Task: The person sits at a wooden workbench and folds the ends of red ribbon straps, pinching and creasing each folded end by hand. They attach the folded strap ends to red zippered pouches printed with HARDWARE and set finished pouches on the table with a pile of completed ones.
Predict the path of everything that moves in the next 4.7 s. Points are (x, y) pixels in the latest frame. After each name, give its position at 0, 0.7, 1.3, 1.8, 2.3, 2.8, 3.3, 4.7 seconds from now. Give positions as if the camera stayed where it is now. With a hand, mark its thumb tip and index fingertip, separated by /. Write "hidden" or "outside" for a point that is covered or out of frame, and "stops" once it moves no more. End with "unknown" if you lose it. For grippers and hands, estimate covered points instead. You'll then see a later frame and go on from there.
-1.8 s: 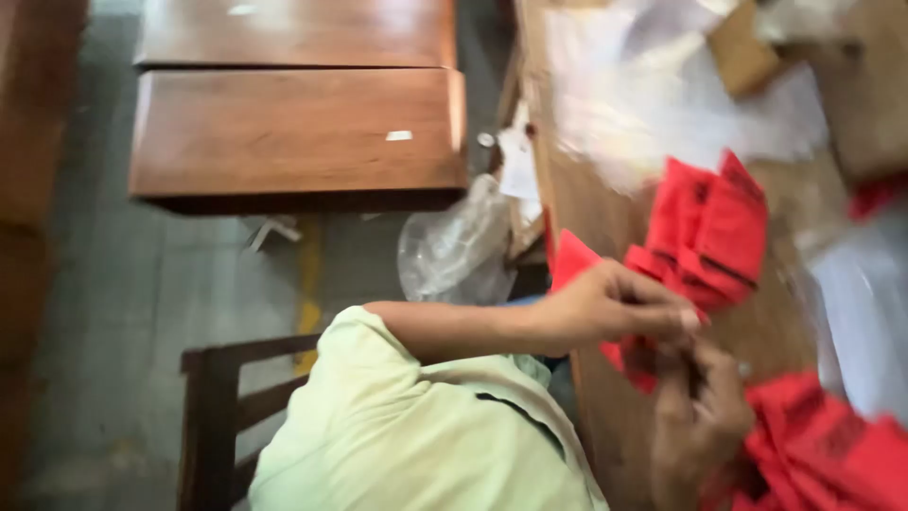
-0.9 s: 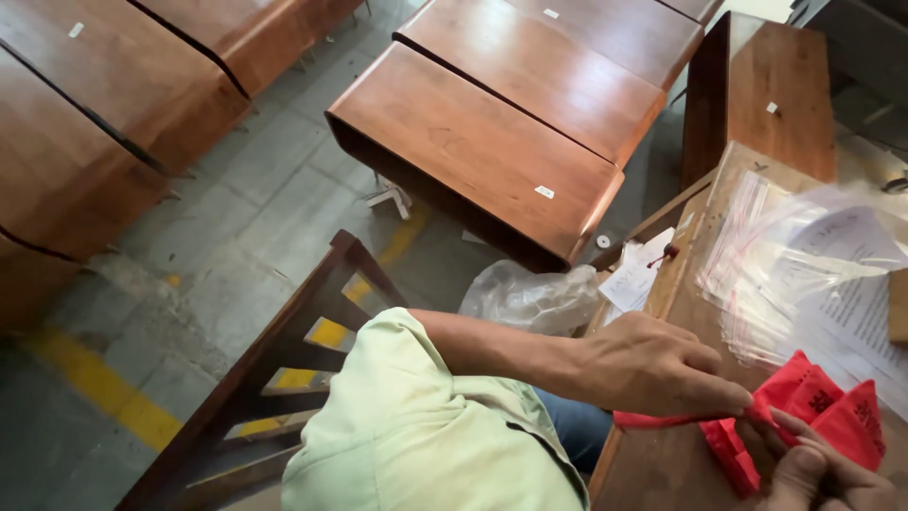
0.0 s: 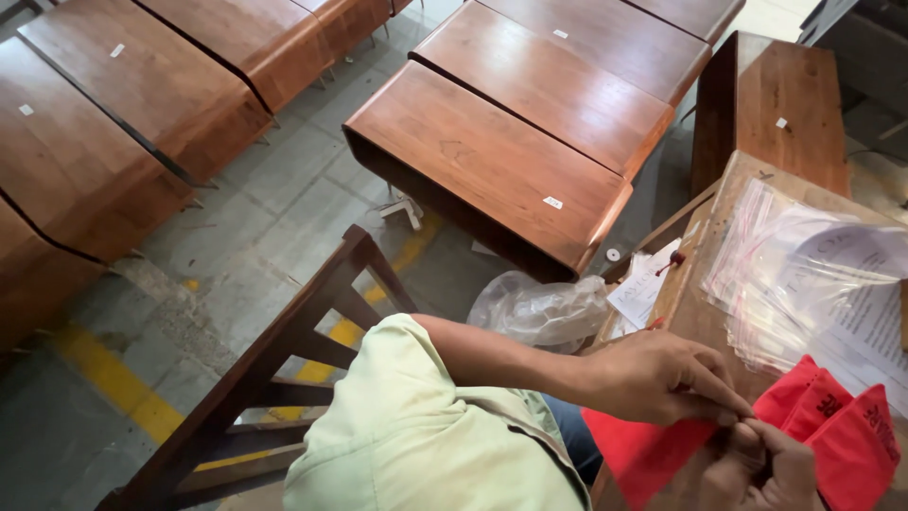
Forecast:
red zippered HARDWARE pouch: (645, 447) (610, 428) (623, 429) (601, 412) (598, 406) (610, 418) (616, 425) (659, 423)
long red ribbon: hidden hidden (648, 321) (647, 322) (648, 299) (650, 305) (654, 319) hidden
left hand: (720, 427)/(740, 416) (703, 444)/(718, 418) (700, 425)/(717, 411) (693, 414)/(702, 399) (678, 391)/(681, 384) (671, 398)/(674, 389) (661, 398)/(670, 392) (713, 395)/(713, 400)
right hand: (744, 440)/(753, 429) (730, 433)/(727, 412) (732, 418)/(726, 418) (693, 412)/(705, 402) (677, 402)/(735, 401) (686, 410)/(702, 389) (700, 403)/(712, 401) (774, 443)/(774, 443)

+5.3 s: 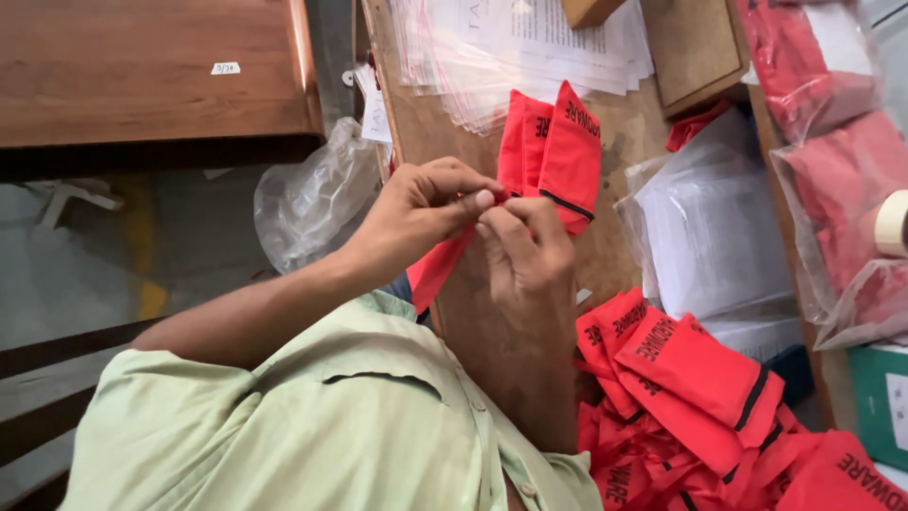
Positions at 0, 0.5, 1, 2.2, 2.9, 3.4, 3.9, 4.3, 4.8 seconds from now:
red zippered HARDWARE pouch: (438, 265) (447, 282) (461, 280) (466, 282) (466, 275) (467, 269) (460, 317) (691, 269) (597, 256)
long red ribbon: hidden (394, 167) (429, 167) hidden hidden (506, 222) (451, 194) (540, 289) (488, 307)
left hand: (485, 197)/(500, 196) (497, 236)/(497, 225) (493, 227)/(487, 220) (488, 224)/(487, 218) (488, 216)/(497, 217) (483, 219)/(488, 225) (511, 289)/(512, 277) (527, 289)/(518, 286) (482, 312)/(479, 307)
right hand: (485, 222)/(491, 209) (520, 211)/(525, 209) (507, 226)/(524, 198) (514, 230)/(526, 217) (524, 232)/(537, 217) (546, 234)/(552, 230) (485, 291)/(506, 259) (688, 270)/(706, 266) (556, 318)/(565, 319)

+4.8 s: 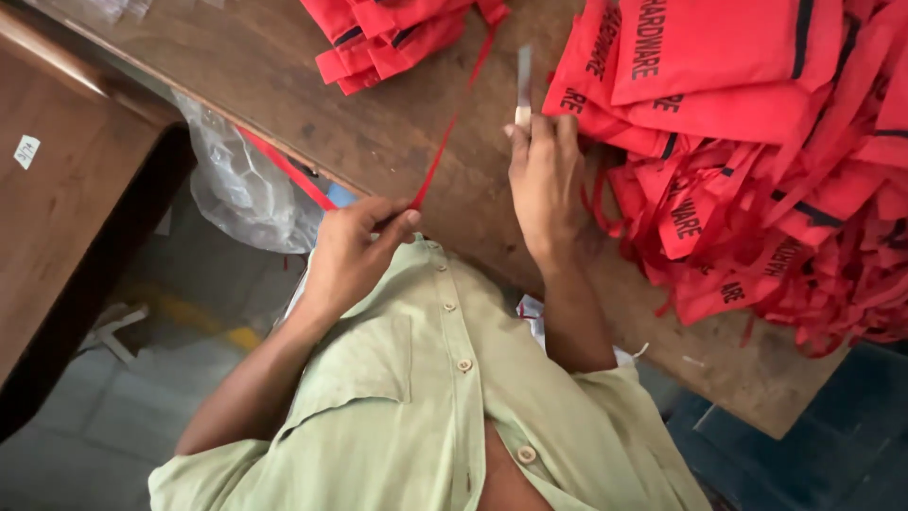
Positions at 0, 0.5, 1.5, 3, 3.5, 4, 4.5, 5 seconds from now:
red zippered HARDWARE pouch: (490, 7) (490, 7) (490, 7) hidden hidden (510, 1) (681, 43) outside
long red ribbon: (418, 199) (428, 213) (481, 227) (453, 228) (310, 197) (378, 161) (325, 154) (350, 154)
small blade with taped handle: (524, 94) (449, 179) (464, 220) (453, 228) (538, 156) (502, 183) stops
left hand: (414, 213)/(413, 203) (425, 229)/(438, 231) (455, 219)/(504, 169) (451, 225)/(478, 190) (351, 200)/(321, 105) (372, 173)/(364, 124) (327, 171)/(319, 132) (353, 168)/(345, 138)
right hand: (511, 131)/(522, 122) (484, 202)/(471, 194) (501, 227)/(486, 227) (483, 237)/(465, 246) (550, 186)/(547, 176) (488, 37)/(507, 5) unknown

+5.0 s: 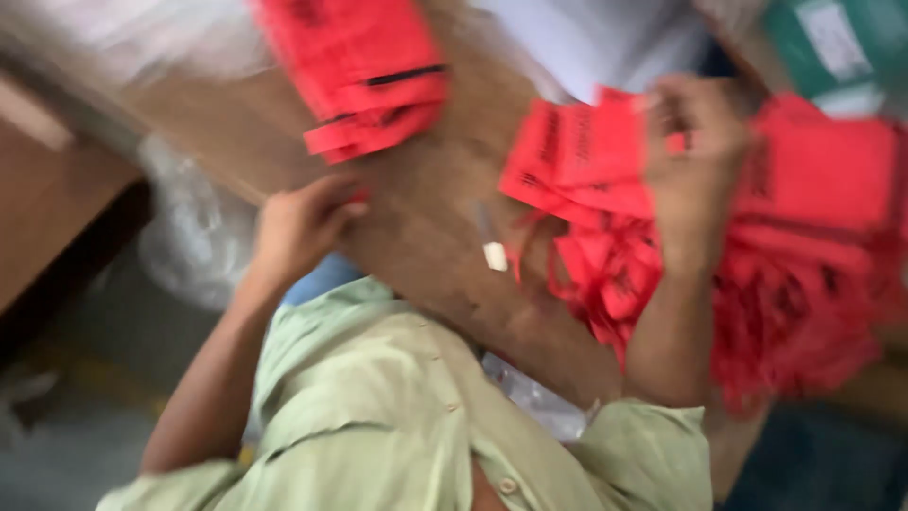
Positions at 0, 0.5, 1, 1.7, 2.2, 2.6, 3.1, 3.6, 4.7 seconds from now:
red zippered HARDWARE pouch: (372, 50) (361, 22) (465, 9) (418, 148) (442, 132) (447, 129) (449, 126) (436, 135) (438, 144)
long red ribbon: (357, 196) (241, 213) (252, 232) (334, 232) (463, 266) (479, 243) (463, 236) (464, 245) (464, 278)
left hand: (360, 209)/(354, 182) (356, 210)/(356, 187) (369, 238)/(373, 227) (450, 277)/(436, 249) (445, 222)/(463, 198) (436, 216)/(466, 207) (446, 220)/(451, 198) (441, 228)/(446, 208) (445, 234)/(451, 220)
right hand: (660, 102)/(665, 89) (398, 44)/(403, 21) (526, 32)/outside (462, 281)/(452, 271) (529, 246)/(520, 252) (499, 224)/(488, 223) (482, 194)/(471, 195) (478, 198)/(467, 202) (468, 247)/(465, 256)

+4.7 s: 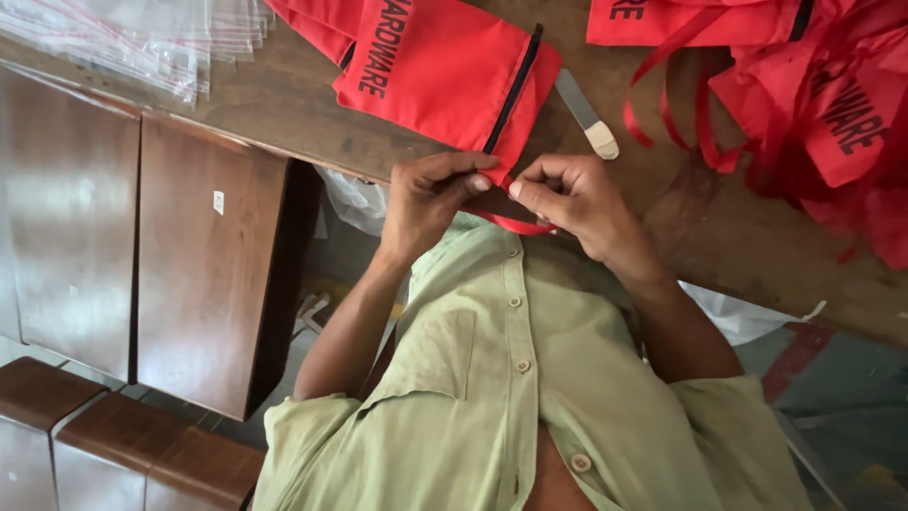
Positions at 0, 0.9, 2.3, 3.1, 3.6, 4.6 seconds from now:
red zippered HARDWARE pouch: (451, 71) (472, 106) (423, 84) (426, 85) (419, 81) (290, 205)
long red ribbon: (518, 226) (534, 208) (478, 180) (474, 225) (466, 173) (207, 279)
left hand: (486, 178)/(492, 160) (506, 204)/(508, 185) (462, 178)/(465, 147) (458, 196)/(459, 183) (449, 189)/(435, 178) (266, 255)/(310, 233)
right hand: (516, 189)/(518, 199) (533, 221)/(554, 188) (488, 187)/(495, 164) (476, 190)/(464, 152) (462, 178)/(460, 160) (324, 174)/(334, 171)

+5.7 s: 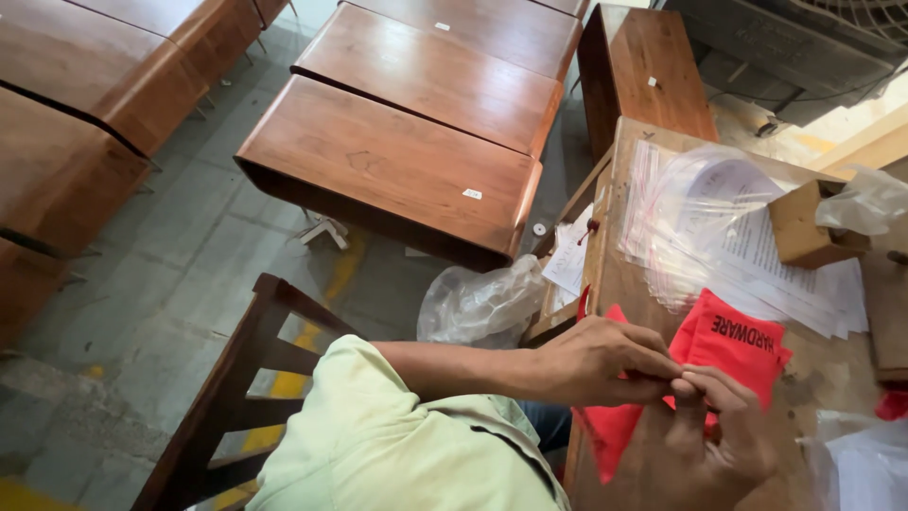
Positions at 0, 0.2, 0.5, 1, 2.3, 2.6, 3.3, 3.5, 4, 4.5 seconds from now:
red zippered HARDWARE pouch: (610, 419) (591, 427) (599, 419) (599, 426) (596, 387) (618, 386) (629, 372) (631, 369) (630, 369) (614, 373)
long red ribbon: (583, 302) (578, 317) (584, 311) (590, 320) (637, 303) (665, 292) (653, 290) (654, 292) (656, 285) (604, 298)
left hand: (660, 396)/(679, 377) (651, 402)/(670, 384) (657, 387)/(670, 371) (648, 400)/(651, 393) (642, 359)/(648, 368) (658, 359)/(666, 368) (650, 362)/(645, 367) (653, 372)/(650, 375) (672, 363)/(673, 371) (658, 399)/(669, 385)
right hand: (685, 372)/(690, 378) (689, 381)/(691, 382) (682, 390)/(704, 377) (671, 405)/(667, 390) (669, 371)/(686, 359) (683, 375)/(692, 367) (705, 394)/(711, 394) (709, 397)/(705, 395) (675, 387)/(678, 386) (681, 389)/(689, 384)

